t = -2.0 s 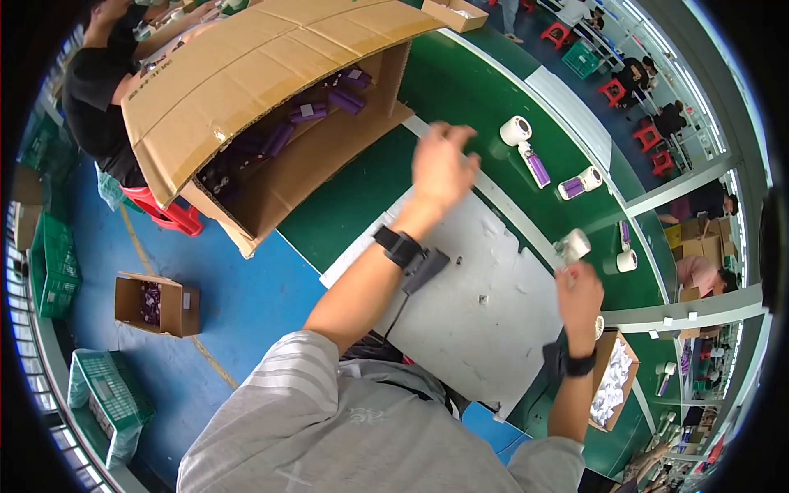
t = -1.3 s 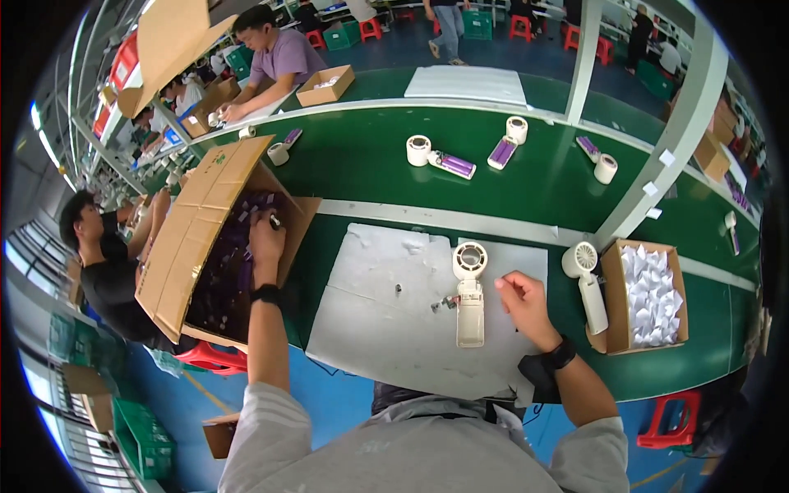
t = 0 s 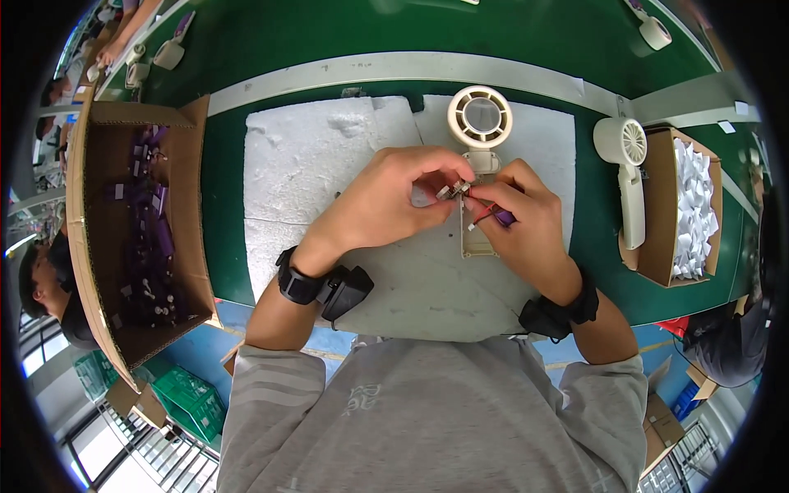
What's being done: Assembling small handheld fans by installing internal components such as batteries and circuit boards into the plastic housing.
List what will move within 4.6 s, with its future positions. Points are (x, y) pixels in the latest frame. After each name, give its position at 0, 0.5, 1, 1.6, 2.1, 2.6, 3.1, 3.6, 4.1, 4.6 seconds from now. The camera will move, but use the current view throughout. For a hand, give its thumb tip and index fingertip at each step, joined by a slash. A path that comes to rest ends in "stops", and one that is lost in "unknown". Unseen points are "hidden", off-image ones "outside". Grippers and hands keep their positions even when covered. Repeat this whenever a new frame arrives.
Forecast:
purple battery pack: (503, 217) (503, 221) (503, 218) (524, 225) (518, 218) (512, 219) (511, 220) (511, 212) (513, 206) (515, 203)
small green circuit board: (452, 190) (451, 194) (447, 190) (450, 182) (455, 186) (458, 175) (463, 176) (474, 178) (481, 177) (487, 180)
left hand: (449, 207)/(468, 180) (442, 210)/(469, 194) (452, 202)/(470, 195) (466, 204)/(467, 188) (465, 203)/(470, 188) (451, 201)/(463, 169) (453, 201)/(467, 173) (453, 195)/(473, 162) (452, 190)/(470, 169) (454, 192)/(472, 173)
right hand: (472, 203)/(475, 192) (475, 209)/(477, 198) (478, 206)/(477, 191) (487, 203)/(482, 181) (478, 205)/(475, 192) (476, 206)/(470, 191) (476, 204)/(473, 194) (477, 197)/(487, 162) (475, 192)/(485, 158) (477, 191)/(482, 158)

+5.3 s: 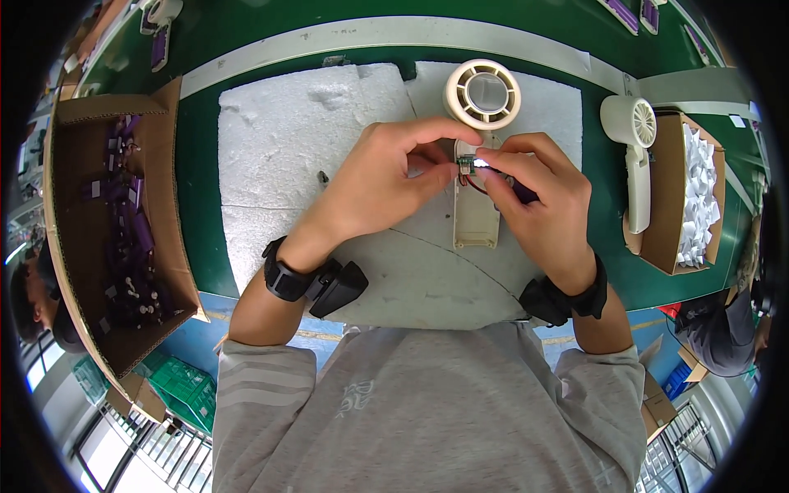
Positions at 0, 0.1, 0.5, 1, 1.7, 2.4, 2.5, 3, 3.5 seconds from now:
cream handheld fan housing: (478, 145) (477, 145) (478, 145) (480, 140) (470, 134) (460, 138) (459, 137) (467, 137) (468, 136)
purple battery pack: (524, 191) (523, 190) (523, 193) (517, 195) (518, 168) (502, 167) (502, 166) (512, 166) (512, 166)
small green circuit board: (473, 164) (472, 164) (474, 163) (484, 163) (469, 153) (458, 152) (457, 152) (466, 151) (467, 151)
right hand: (486, 174)/(485, 155) (485, 173)/(484, 153) (485, 171)/(486, 149) (490, 176)/(501, 138) (540, 191)/(545, 177) (524, 193)/(533, 190) (524, 192)/(535, 189) (534, 189)/(538, 185) (535, 188)/(540, 185)

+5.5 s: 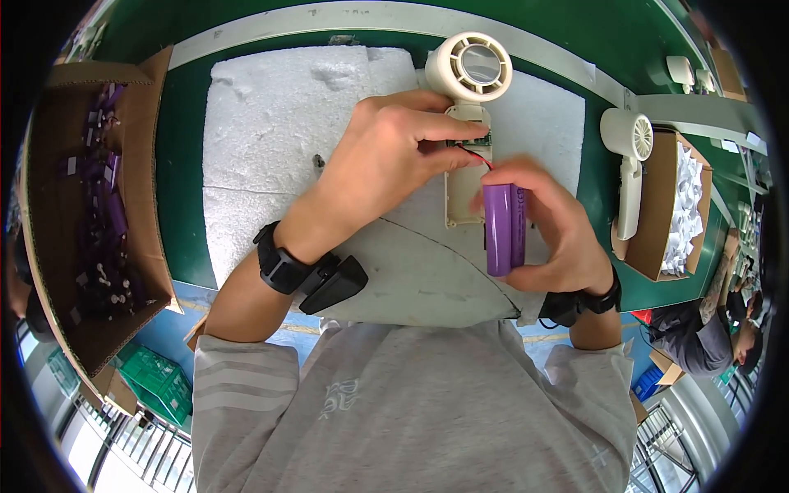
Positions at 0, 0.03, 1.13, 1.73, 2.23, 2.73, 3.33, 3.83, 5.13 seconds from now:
cream handheld fan housing: (469, 118) (468, 120) (461, 121) (464, 122) (454, 125) (454, 128) (449, 125) (667, 36) (667, 36)
cream handheld fan housing: (630, 166) (630, 166) (630, 166) (630, 166) (630, 166) (630, 166) (630, 166) (630, 166) (491, 131)
purple battery pack: (503, 229) (501, 229) (468, 196) (468, 188) (459, 188) (457, 191) (449, 195) (667, 46) (667, 46)
left hand: (458, 159)/(476, 127) (459, 159)/(477, 126) (455, 151)/(477, 126) (455, 147)/(474, 126) (458, 180)/(477, 136) (456, 177)/(478, 131) (460, 176)/(488, 131) (465, 140)/(479, 95) (132, 143)/(124, 130)
right hand: (503, 276)/(472, 172) (500, 262)/(482, 167) (480, 235)/(469, 180) (478, 229)/(471, 179) (478, 217)/(483, 151) (470, 216)/(476, 137) (474, 223)/(477, 157) (597, 68)/(617, 23) (499, 158)/(505, 91)

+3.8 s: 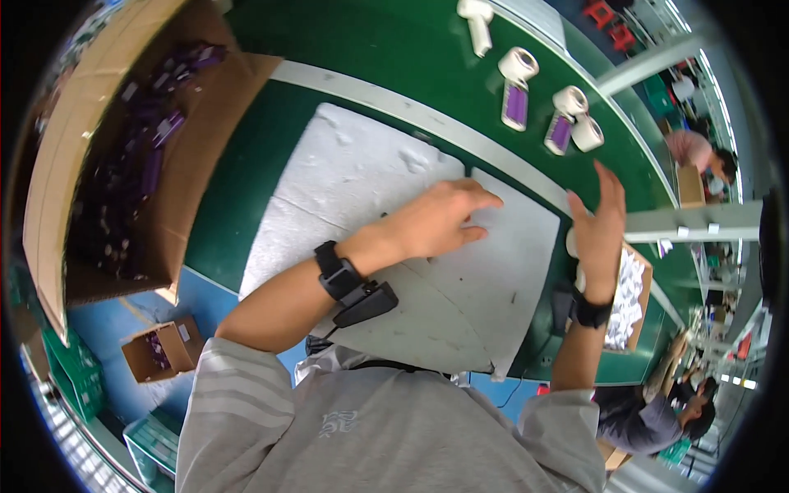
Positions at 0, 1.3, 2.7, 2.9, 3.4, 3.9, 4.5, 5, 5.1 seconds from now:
cream handheld fan housing: (574, 253) (495, 230) stops
purple battery pack: hidden hidden (515, 268) (500, 276) (500, 279) (505, 281) (518, 281) stops
left hand: (480, 234)/(497, 204) (182, 113)/(180, 97) (464, 254)/(483, 234) (464, 253)/(480, 240) (460, 247)/(479, 245) (475, 257)/(484, 247) (476, 262)/(481, 251) (469, 260)/(487, 243) (466, 257)/(486, 241)
right hand: (576, 197)/(599, 166) (499, 251)/(510, 205) (488, 260)/(508, 243) (475, 267)/(498, 247) (474, 272)/(494, 252) (479, 269)/(495, 248) (490, 262)/(494, 253) (485, 258)/(489, 249) (486, 257)/(491, 249)

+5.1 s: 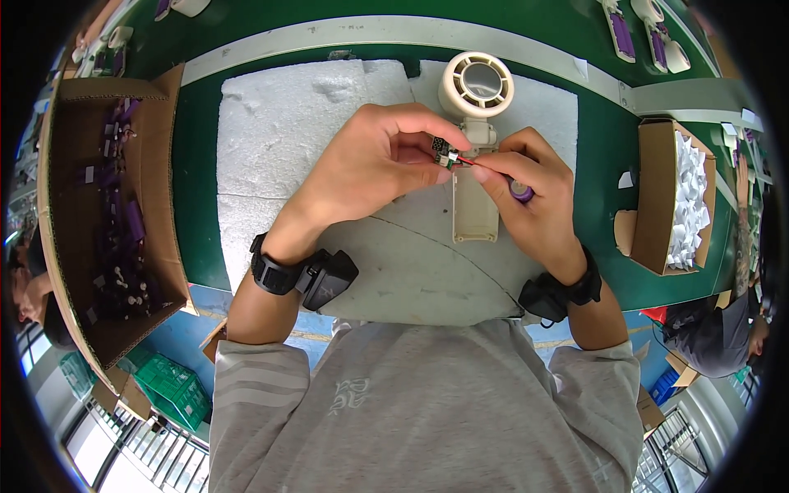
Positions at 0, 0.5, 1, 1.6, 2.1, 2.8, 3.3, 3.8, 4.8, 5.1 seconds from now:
purple battery pack: (521, 190) (518, 190) (514, 184) (519, 169) (517, 180) (529, 170) (532, 169) (526, 171) (527, 167) (525, 194)
small green circuit board: (445, 152) (452, 141) (468, 145) (482, 147) (486, 152) (482, 143) (479, 146) (477, 147) (483, 154) (481, 152)
left hand: (444, 180)/(464, 151) (449, 166)/(464, 134) (442, 161)/(478, 129) (450, 161)/(467, 135) (454, 168)/(470, 144) (464, 166)/(476, 126) (462, 170)/(473, 135) (459, 167)/(466, 134) (466, 155)/(483, 141) (458, 155)/(482, 141)
right hand: (474, 172)/(477, 159) (474, 172)/(477, 163) (482, 167)/(489, 139) (475, 161)/(490, 126) (479, 167)/(486, 132) (480, 155)/(491, 132) (491, 153)/(492, 132) (488, 152)/(490, 134) (489, 153)/(498, 130) (494, 199)/(494, 149)

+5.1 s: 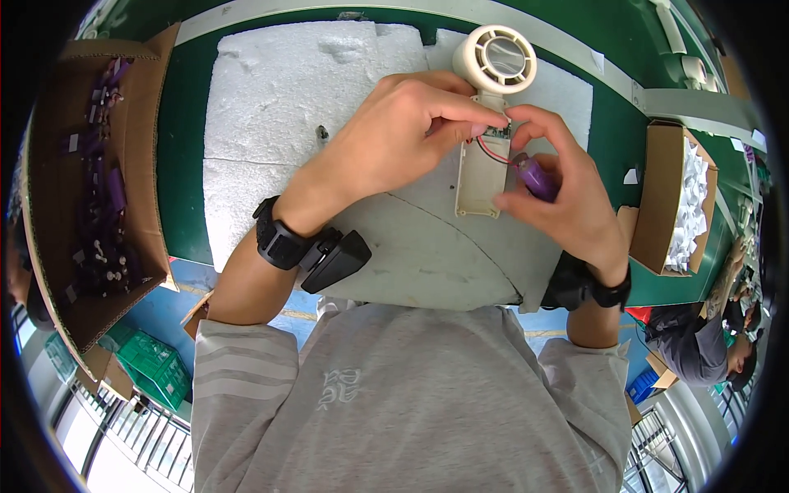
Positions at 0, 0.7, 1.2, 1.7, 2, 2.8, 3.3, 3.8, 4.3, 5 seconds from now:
cream handheld fan housing: (489, 111) (466, 90) (468, 87) (470, 82) (472, 93) stops
purple battery pack: (536, 177) (511, 135) (514, 133) (515, 126) (517, 139) (522, 152) (511, 195) (477, 202) (471, 180) (471, 160)
small green circuit board: (494, 129) (464, 100) (468, 98) (470, 91) (470, 105) (472, 105) stops
left hand: (470, 130)/(497, 118) (448, 114)/(478, 94) (445, 112)/(475, 91) (453, 108)/(483, 87) (451, 118)/(480, 98) (451, 118)/(477, 90) (461, 129)/(480, 94) (464, 127)/(481, 94) (458, 122)/(478, 94) (441, 114)/(478, 98)
right hand: (504, 179)/(507, 128) (528, 154)/(534, 145) (537, 145)/(539, 139) (539, 139)/(544, 132) (552, 149)/(555, 135) (512, 163)/(505, 102) (528, 256)/(472, 126) (480, 233)/(466, 151) (477, 221)/(475, 157) (473, 202)/(475, 152)

